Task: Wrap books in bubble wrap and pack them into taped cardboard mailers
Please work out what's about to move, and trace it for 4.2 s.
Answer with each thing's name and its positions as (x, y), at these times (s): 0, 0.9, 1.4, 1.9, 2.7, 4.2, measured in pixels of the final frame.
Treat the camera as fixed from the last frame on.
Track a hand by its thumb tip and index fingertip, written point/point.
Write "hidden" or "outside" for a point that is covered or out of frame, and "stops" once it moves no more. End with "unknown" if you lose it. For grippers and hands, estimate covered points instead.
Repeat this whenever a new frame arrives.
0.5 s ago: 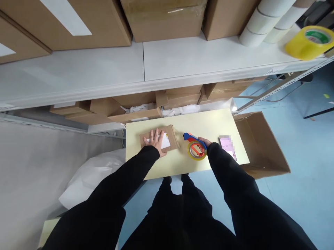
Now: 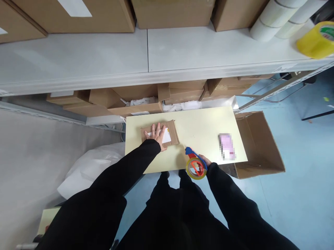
brown cardboard mailer with white label: (160, 135) (167, 142) (167, 143) (167, 144) (163, 143) (162, 142)
orange and blue tape dispenser: (195, 164) (193, 147) (192, 138) (192, 150) (193, 170) (195, 149)
left hand: (168, 150)/(164, 127) (164, 151)/(162, 130) (161, 149)/(175, 130) (162, 152)/(170, 129) (161, 151)/(158, 125) (167, 153)/(161, 129)

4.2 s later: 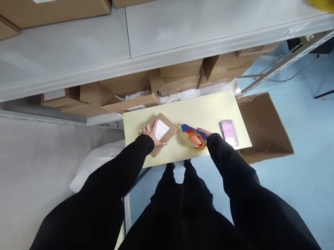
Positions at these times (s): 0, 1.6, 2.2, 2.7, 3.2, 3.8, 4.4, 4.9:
brown cardboard mailer with white label: (159, 133) (163, 131) (162, 134) (163, 134) (164, 136) (166, 135) (174, 132) (175, 134)
orange and blue tape dispenser: (195, 138) hidden (207, 125) stops
left hand: (166, 144)/(157, 120) (167, 140)/(153, 120) (157, 139)/(144, 126) (149, 144)/(148, 140) (145, 149)/(147, 151) (147, 151)/(152, 151) (146, 153)/(144, 143) (147, 144)/(147, 138)

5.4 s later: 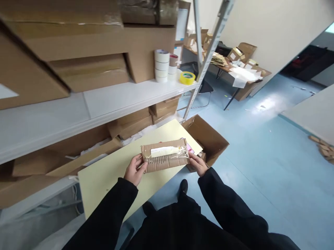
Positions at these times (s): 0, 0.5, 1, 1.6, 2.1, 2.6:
brown cardboard mailer with white label: (165, 155) (209, 142) (208, 143) (201, 153) (201, 153) hidden
left hand: (148, 163)/(144, 155) (220, 132)/(215, 129) (220, 128)/(216, 129) (205, 124)/(198, 123) unknown
right hand: (190, 160)/(184, 153) (240, 148)/(236, 144) (229, 146)/(227, 142) (218, 148)/(216, 144) (192, 156)/(190, 149) (188, 155)/(188, 148)

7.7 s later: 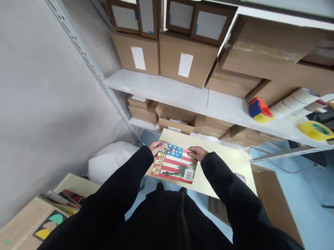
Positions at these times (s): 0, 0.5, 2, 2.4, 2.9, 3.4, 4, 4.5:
book with American flag cover: (175, 163) (184, 152) (176, 149) (177, 153) (181, 152) (176, 149) (180, 152) (175, 151)
left hand: (165, 143)/(168, 143) (178, 161)/(177, 156) (167, 159)/(168, 149) (168, 162)/(168, 152) (168, 160)/(167, 157) (169, 161)/(174, 162) (166, 159)/(165, 158) (162, 160)/(161, 158)
right hand: (188, 154)/(187, 154) (197, 160)/(195, 160) (189, 145)/(190, 140) (190, 141)/(191, 141) (197, 141)/(197, 140) (190, 140)/(190, 139) (192, 139)/(192, 138) (182, 157)/(184, 149)

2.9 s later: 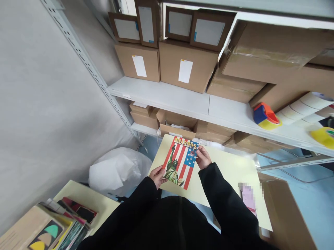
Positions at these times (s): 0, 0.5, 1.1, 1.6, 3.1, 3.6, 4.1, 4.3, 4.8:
book with American flag cover: (181, 162) (176, 158) (180, 161) (175, 160) (169, 146) stops
left hand: (167, 169)/(166, 166) (168, 171)/(174, 172) (165, 169)/(164, 167) (162, 169)/(161, 167) (163, 156)/(161, 152) (162, 162)/(160, 156) (146, 188)/(144, 185) (137, 199)/(133, 197) (146, 192)/(148, 189)
right hand: (197, 150)/(197, 149) (190, 148)/(190, 147) (192, 148)/(192, 145) (182, 166)/(185, 157) (174, 154)/(176, 150) (177, 158)/(178, 156) (173, 164)/(173, 163) (162, 169)/(161, 168) (181, 148)/(181, 142)

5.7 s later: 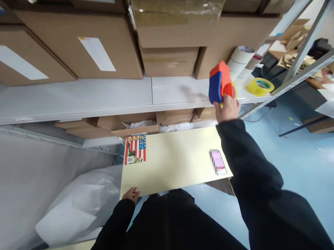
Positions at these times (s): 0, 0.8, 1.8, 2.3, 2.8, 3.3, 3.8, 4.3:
orange and blue tape dispenser: (222, 83) (200, 156) (197, 152) stops
white foam wrap sheet: (69, 217) (69, 217) (69, 217) (63, 215) (49, 221) (1, 220) (133, 163) (162, 164)
left hand: (138, 193)/(138, 190) (138, 196)/(138, 193) (105, 224)/(108, 222) unknown
right hand: (215, 107)/(219, 102) (196, 165)/(196, 161) (138, 180)/(136, 177) (82, 192)/(70, 192) (63, 190)/(59, 192) (86, 167)/(79, 163) (184, 170)/(179, 165) (195, 174)/(189, 174)

